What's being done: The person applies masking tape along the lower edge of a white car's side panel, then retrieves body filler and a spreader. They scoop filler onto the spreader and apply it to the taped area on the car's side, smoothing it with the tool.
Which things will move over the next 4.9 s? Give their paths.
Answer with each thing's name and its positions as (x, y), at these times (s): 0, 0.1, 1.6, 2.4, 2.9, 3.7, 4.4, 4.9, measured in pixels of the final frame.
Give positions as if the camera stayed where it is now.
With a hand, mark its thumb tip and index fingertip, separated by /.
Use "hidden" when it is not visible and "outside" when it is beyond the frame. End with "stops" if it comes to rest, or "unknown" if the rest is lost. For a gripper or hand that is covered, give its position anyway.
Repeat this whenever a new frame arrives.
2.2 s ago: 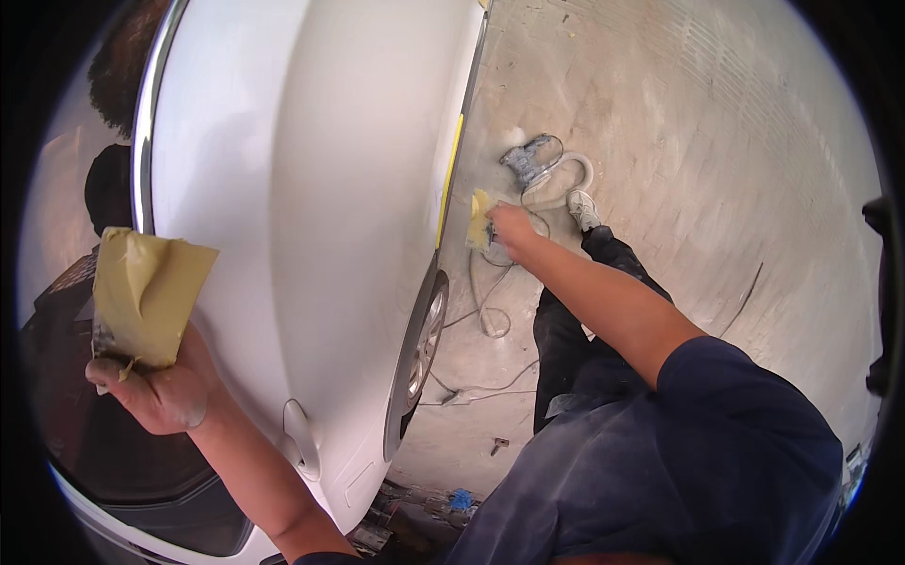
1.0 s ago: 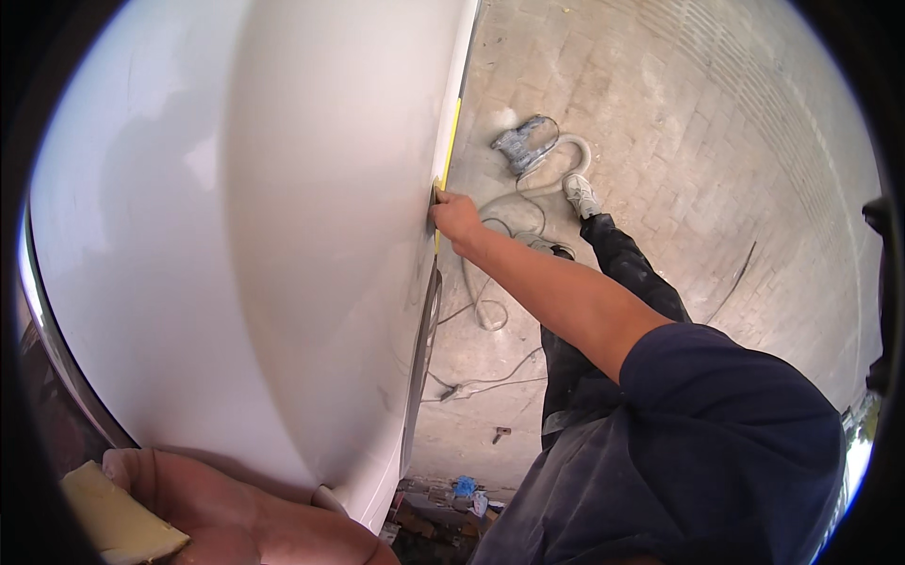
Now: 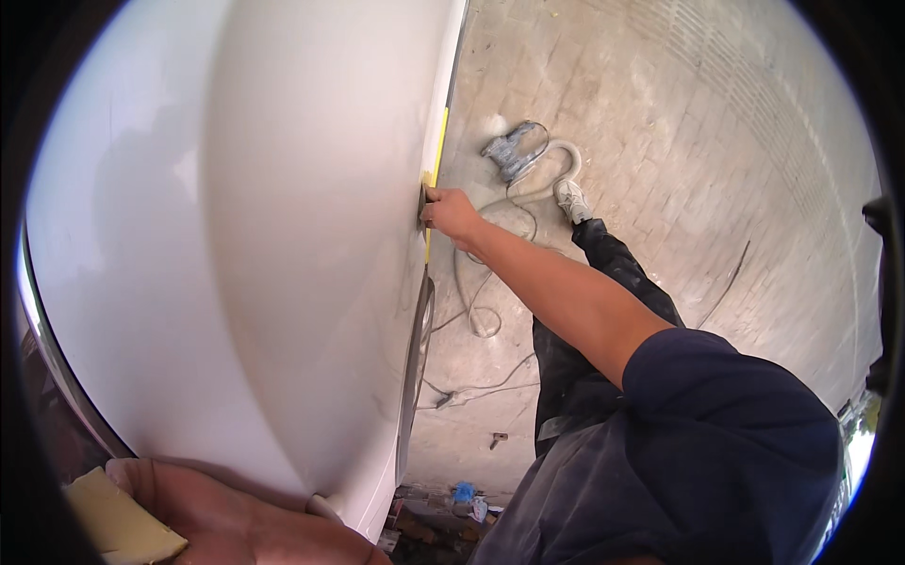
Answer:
large filler-loaded mixing blade: (116, 523) (115, 518) (232, 305) (202, 333) (137, 405) (139, 423) (145, 431) (149, 429)
small filler spreader: (423, 208) (422, 212) (526, 339) (418, 281) (444, 235) (424, 241) (426, 205) (443, 213)
right hand: (420, 211)/(411, 198) (420, 219)/(410, 204) (582, 378)/(546, 223) (480, 297)/(424, 285) (445, 229)/(440, 227) (425, 235)/(415, 233) (427, 204)/(422, 204) (443, 210)/(439, 214)

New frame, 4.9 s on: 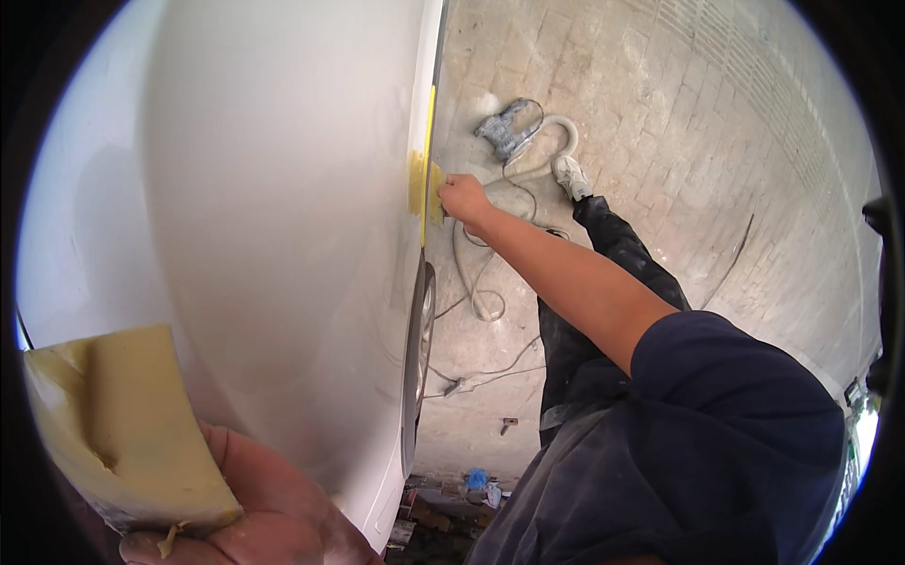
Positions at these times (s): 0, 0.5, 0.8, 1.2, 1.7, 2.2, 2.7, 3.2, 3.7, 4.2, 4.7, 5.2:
large filler-loaded mixing blade: (127, 431) (132, 431) (130, 428) (129, 432) (171, 362) (231, 282) (187, 288) (160, 341) (124, 404) (132, 397) (136, 385) (137, 378)
small filler spreader: (437, 194) (416, 190) (429, 198) (420, 182) (448, 187) hidden (476, 80) (488, 188) (440, 187) (431, 177) (427, 201) (426, 228)
left hand: (124, 527)/(85, 456) (122, 524)/(85, 450) (127, 531)/(80, 449) (127, 530)/(87, 460) (141, 501)/(102, 410) (135, 351)/(164, 229) (132, 384)/(139, 246) (132, 452)/(152, 357) (133, 521)/(85, 429) (129, 522)/(86, 448) (128, 521)/(87, 443) (124, 520)/(77, 440)
right hand: (437, 190)/(433, 195) (412, 188)/(409, 190) (434, 195)/(424, 194) (420, 176)/(416, 182) (463, 178)/(443, 171) unknown

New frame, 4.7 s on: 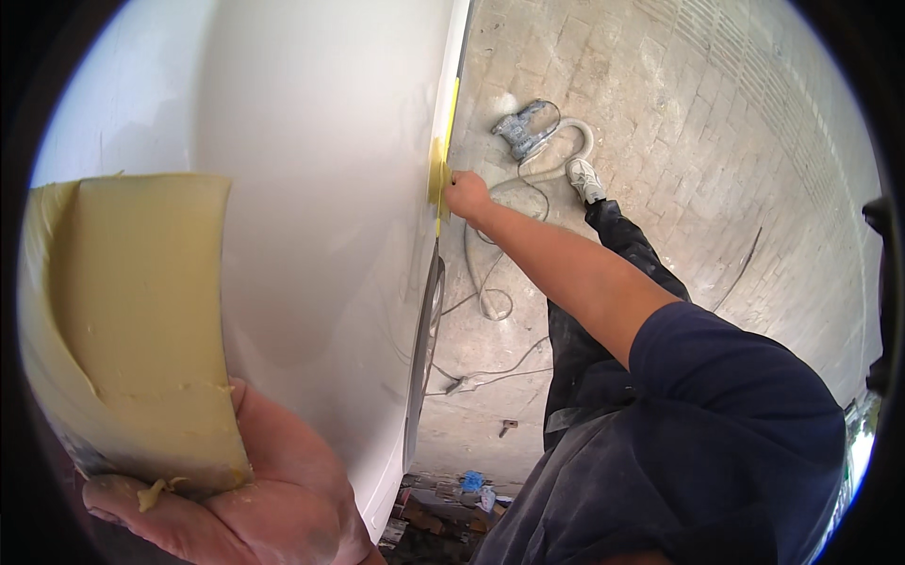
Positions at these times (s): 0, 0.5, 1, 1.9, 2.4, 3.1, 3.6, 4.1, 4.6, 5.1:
large filler-loaded mixing blade: (134, 332) (137, 323) (137, 329) (146, 330) (150, 328) (153, 326) (151, 322) (148, 325) (157, 317) (151, 324)
small filler spreader: (444, 192) (441, 220) (444, 242) (443, 189) (434, 189) (440, 174) (438, 187) (452, 190) (441, 194) (455, 165)
left hand: (105, 482)/(71, 390) (100, 480)/(60, 383) (102, 472)/(67, 380) (111, 479)/(77, 411) (114, 485)/(73, 411) (115, 484)/(77, 426) (111, 474)/(75, 408) (115, 476)/(79, 412) (114, 474)/(76, 412) (111, 474)/(73, 400)
right hand: (445, 188)/(443, 185) (442, 213)/(438, 210) (443, 233)/(444, 235) (445, 193)/(443, 188) (432, 192)/(433, 189) (444, 176)/(441, 175) (443, 186)/(433, 187) (459, 188)/(453, 187) (445, 190)/(436, 188) (461, 162)/(455, 163)

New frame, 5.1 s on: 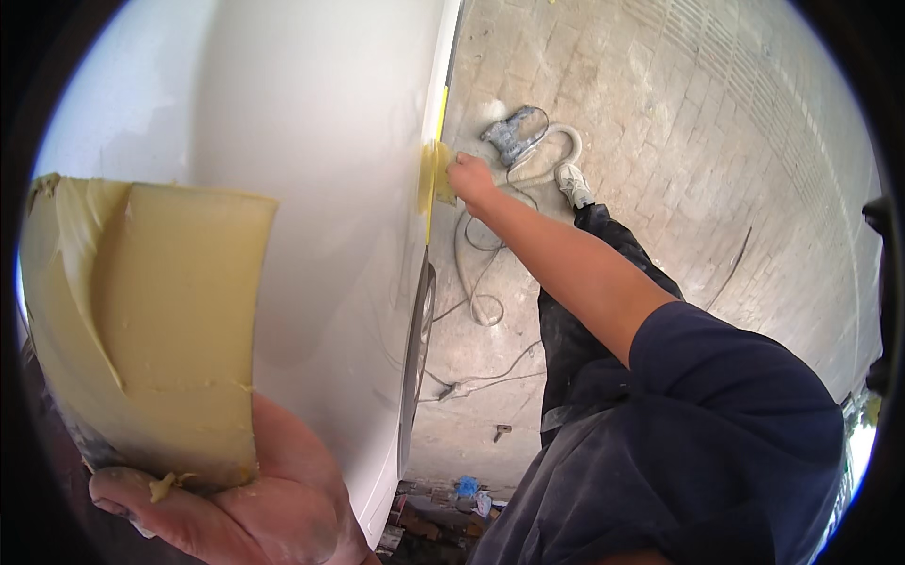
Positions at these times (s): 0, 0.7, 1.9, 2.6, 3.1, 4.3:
small filler spreader: (444, 172) (457, 188) (423, 199) (430, 176) (457, 184) (432, 181)
right hand: (450, 169)/(444, 171) (459, 185)/(449, 182) (421, 202)/(411, 197) (429, 176)/(422, 176) (465, 182)/(456, 178) (434, 182)/(427, 183)

